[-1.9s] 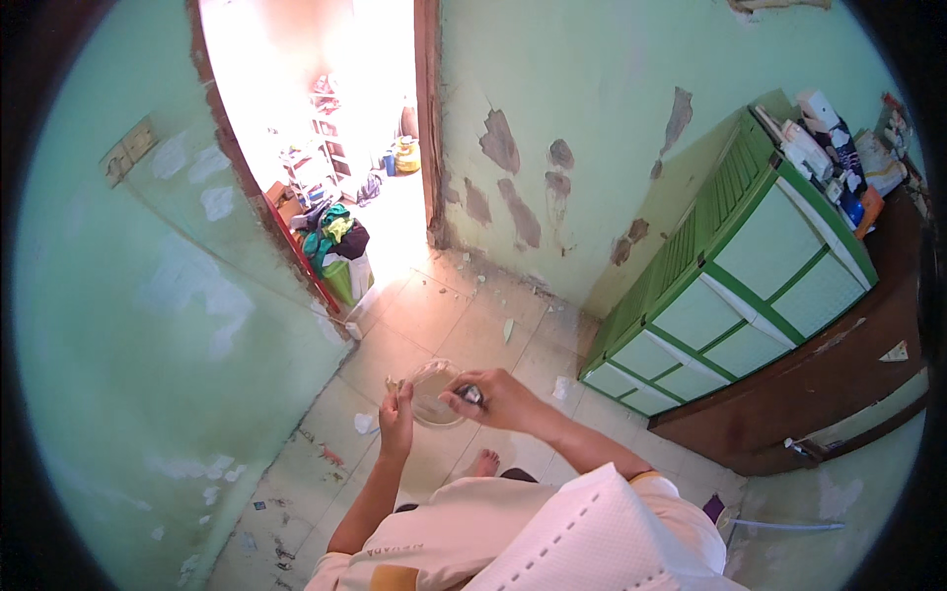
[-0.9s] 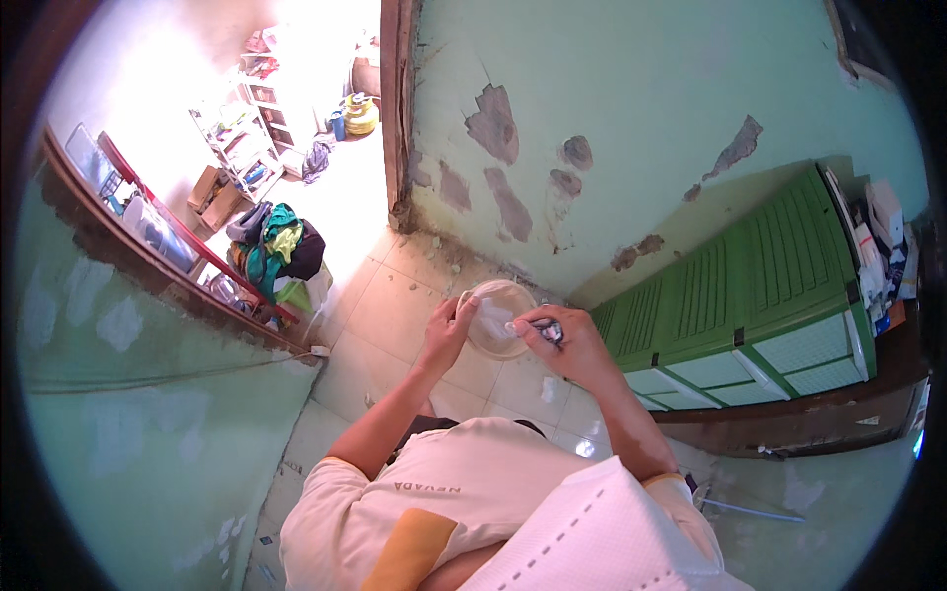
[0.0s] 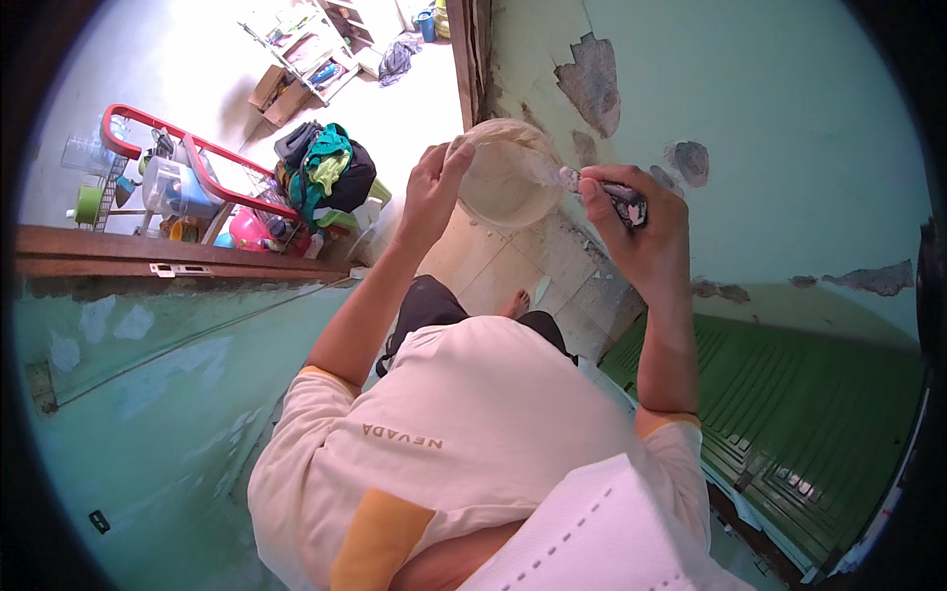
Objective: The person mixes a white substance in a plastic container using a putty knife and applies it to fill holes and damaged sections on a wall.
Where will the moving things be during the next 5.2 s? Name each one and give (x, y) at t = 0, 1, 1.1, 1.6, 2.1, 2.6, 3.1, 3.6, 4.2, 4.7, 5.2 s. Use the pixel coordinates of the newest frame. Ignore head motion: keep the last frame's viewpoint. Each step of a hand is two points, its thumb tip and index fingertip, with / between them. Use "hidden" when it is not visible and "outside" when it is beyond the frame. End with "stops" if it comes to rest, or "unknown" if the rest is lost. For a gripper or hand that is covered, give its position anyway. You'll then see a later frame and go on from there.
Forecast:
round plastic container of putty: (507, 174) (544, 123) (547, 123) (544, 110) (542, 130) (552, 149) (565, 158) (580, 167) (581, 175) (580, 175) (592, 180)
putty knife with dark handle: (571, 180) (547, 109) (545, 96) (580, 129) (577, 151) (552, 139) (574, 172) (600, 181) (610, 188) (618, 200) (645, 184)
left hand: (464, 145)/(472, 148) (530, 85)/(533, 97) (535, 86)/(537, 96) (527, 80)/(527, 76) (514, 101)/(521, 103) (512, 121)/(518, 116) (540, 125)/(548, 134) (560, 131)/(565, 134) (564, 135)/(571, 142) (565, 135)/(573, 142) (577, 133)/(579, 136)
right hand: (589, 184)/(594, 176) (555, 135)/(562, 123) (555, 123)/(557, 106) (609, 128)/(604, 136) (607, 165)/(598, 164) (548, 162)/(560, 151) (569, 175)/(577, 173) (588, 174)/(595, 175) (598, 183)/(604, 185) (601, 195)/(606, 196) (656, 201)/(663, 199)

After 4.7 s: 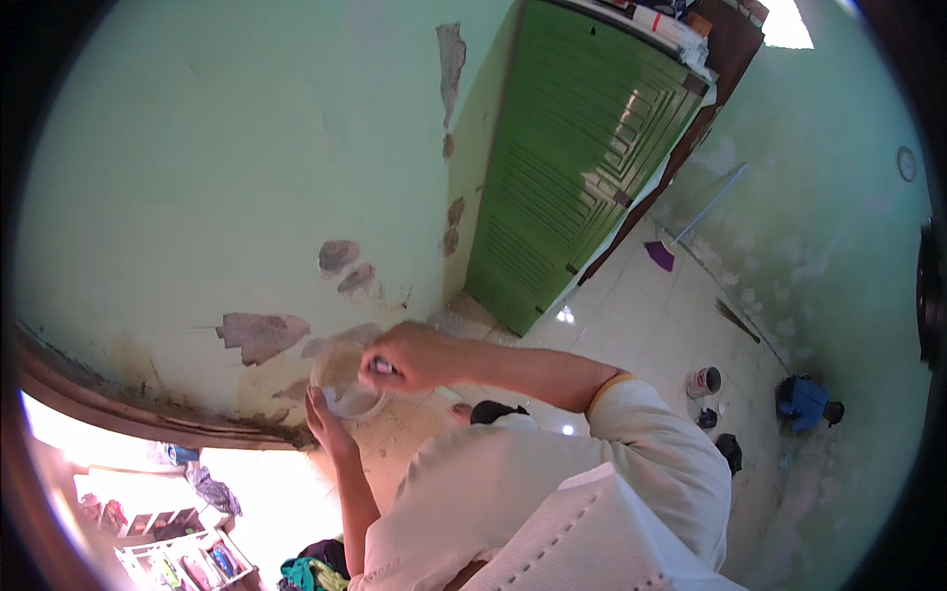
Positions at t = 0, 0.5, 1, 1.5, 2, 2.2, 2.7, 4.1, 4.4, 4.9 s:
round plastic container of putty: (348, 380) (353, 372) (355, 365) (358, 364) (348, 367) (350, 361) (338, 347) (332, 385) (313, 407) (295, 418)
putty knife with dark handle: (373, 368) (362, 357) (353, 357) (355, 369) (361, 365) (367, 349) (396, 304) (276, 109) (243, 59) (207, 34)
left hand: (312, 391)/(318, 380) (312, 383)/(313, 375) (323, 370)/(322, 364) (318, 371)/(322, 363) (313, 376)/(317, 372) (313, 370)/(320, 372) (300, 359)/(313, 362) (304, 411)/(313, 398) (287, 431)/(296, 417) (268, 442)/(277, 425)
right hand: (369, 384)/(369, 377) (376, 351)/(374, 341) (375, 370)/(360, 355) (392, 386)/(368, 375) (391, 378)/(377, 363) (396, 363)/(383, 348) (431, 287)/(418, 292) (311, 115)/(293, 119) (266, 77)/(264, 62) (220, 54)/(229, 29)

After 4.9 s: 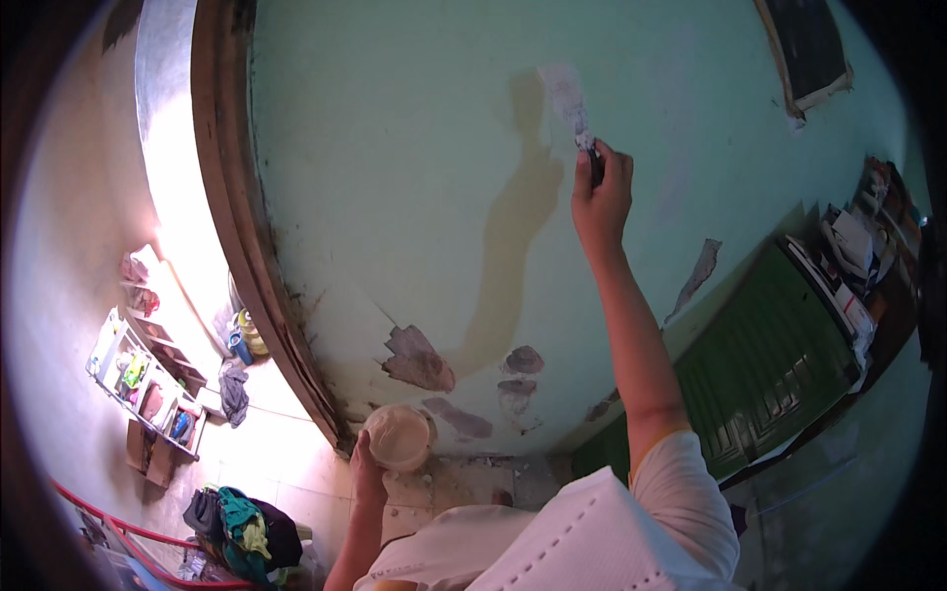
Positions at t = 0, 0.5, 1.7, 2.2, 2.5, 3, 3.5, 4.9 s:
putty knife with dark handle: (582, 130) (565, 154) (562, 210) (558, 206) (546, 192) (520, 213) (552, 212) (572, 221)
right hand: (583, 156)/(597, 142) (566, 177)/(578, 166) (561, 234)/(573, 220) (555, 233)/(567, 220) (535, 221)/(549, 211) (508, 235)/(521, 229) (546, 233)/(559, 224) (575, 245)/(586, 231)

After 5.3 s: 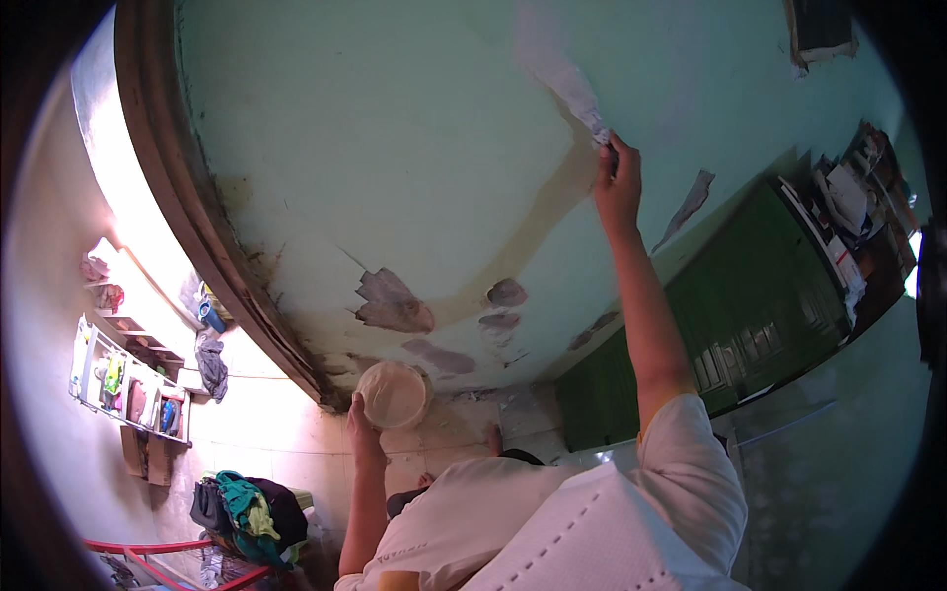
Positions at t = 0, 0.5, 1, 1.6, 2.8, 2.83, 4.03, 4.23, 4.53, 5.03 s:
round plastic container of putty: (392, 394) (401, 396) (436, 392) (449, 390) (450, 401) (450, 400) (444, 402) stops
putty knife with dark handle: (593, 123) (598, 80) (592, 96) (608, 155) (589, 223) (589, 220) (559, 200) (542, 221) (551, 194) (584, 199)
left hand: (353, 396)/(366, 390) (367, 399)/(375, 392) (402, 399)/(404, 391) (416, 395)/(418, 385) (420, 400)/(423, 394) (420, 400)/(424, 394) (413, 403)/(419, 394) (414, 401)/(420, 393) (413, 401)/(419, 393) (411, 405)/(415, 399)
right hand: (601, 148)/(611, 132) (627, 101)/(626, 83) (616, 119)/(617, 102) (616, 181)/(622, 167) (583, 245)/(587, 241) (580, 243)/(584, 240) (544, 211)/(539, 217) (528, 238)/(523, 241) (535, 204)/(529, 212) (573, 228)/(592, 207)

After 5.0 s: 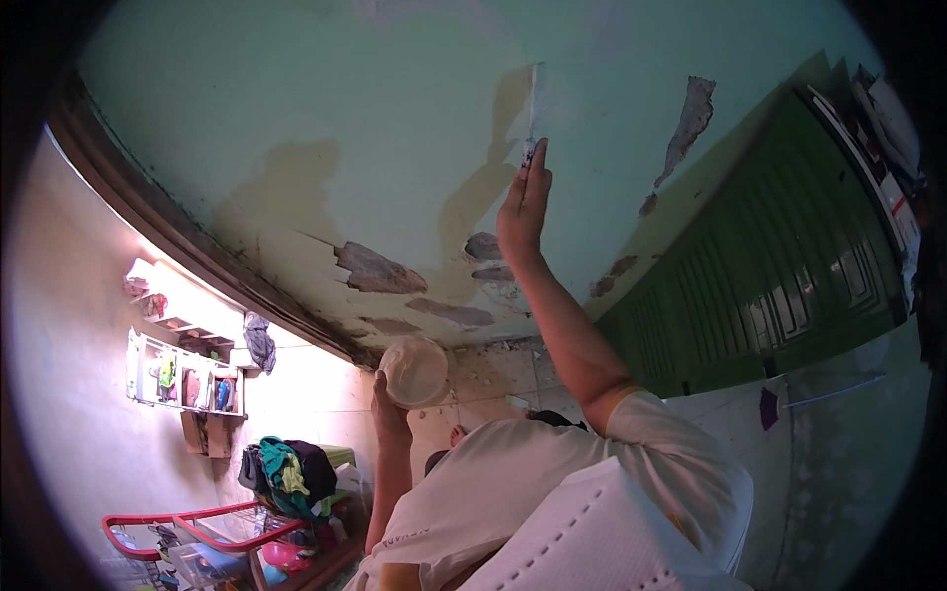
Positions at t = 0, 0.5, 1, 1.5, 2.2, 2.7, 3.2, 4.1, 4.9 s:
putty knife with dark handle: (530, 134) (481, 149) (496, 165) (539, 178) (560, 172) (533, 181) (533, 156) (553, 187) (575, 136)
right hand: (519, 171)/(544, 141) (465, 184)/(495, 155) (483, 198)/(510, 169) (537, 214)/(550, 183) (544, 206)/(567, 183) (508, 208)/(535, 189) (515, 189)/(544, 164) (559, 226)/(567, 195) (575, 176)/(588, 146)

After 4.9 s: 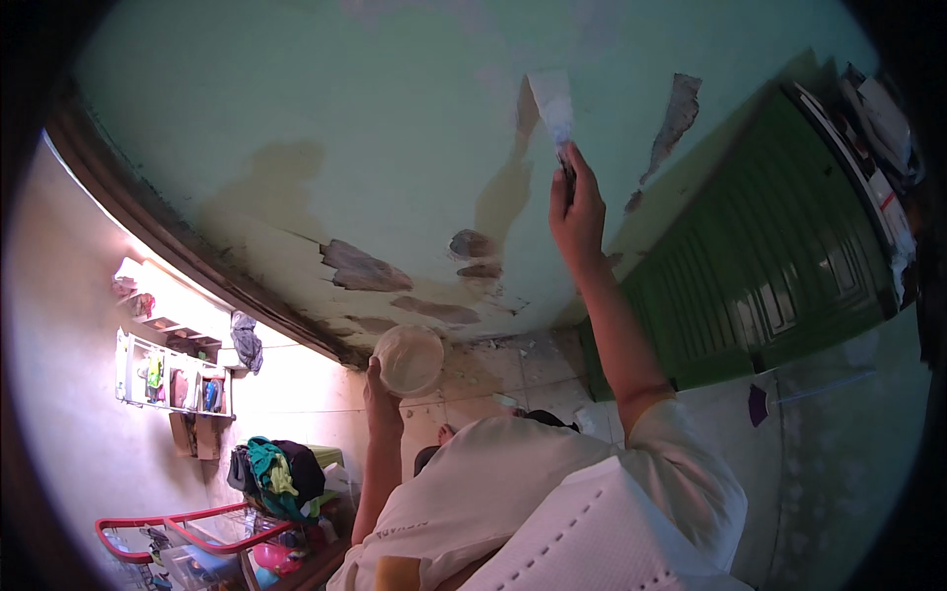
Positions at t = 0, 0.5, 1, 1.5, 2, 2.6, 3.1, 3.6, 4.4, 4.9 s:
putty knife with dark handle: (561, 133) (533, 170) (406, 29) (475, 26) (481, 81) outside (413, 37) outside (399, 38) (394, 42)
left hand: (371, 360)/(388, 352) (364, 375)/(379, 366) (363, 370)/(379, 359) (352, 378)/(367, 370) (360, 380)/(382, 380) (358, 358)/(378, 355) stops
right hand: (561, 173)/(573, 143) (539, 208)/(543, 182) (454, 58)/(430, 32) (493, 44)/(484, 17) (500, 116)/(499, 88) (457, 38)/(449, 1) (440, 80)/(432, 46) outside (420, 84)/(415, 47) (419, 92)/(410, 52)

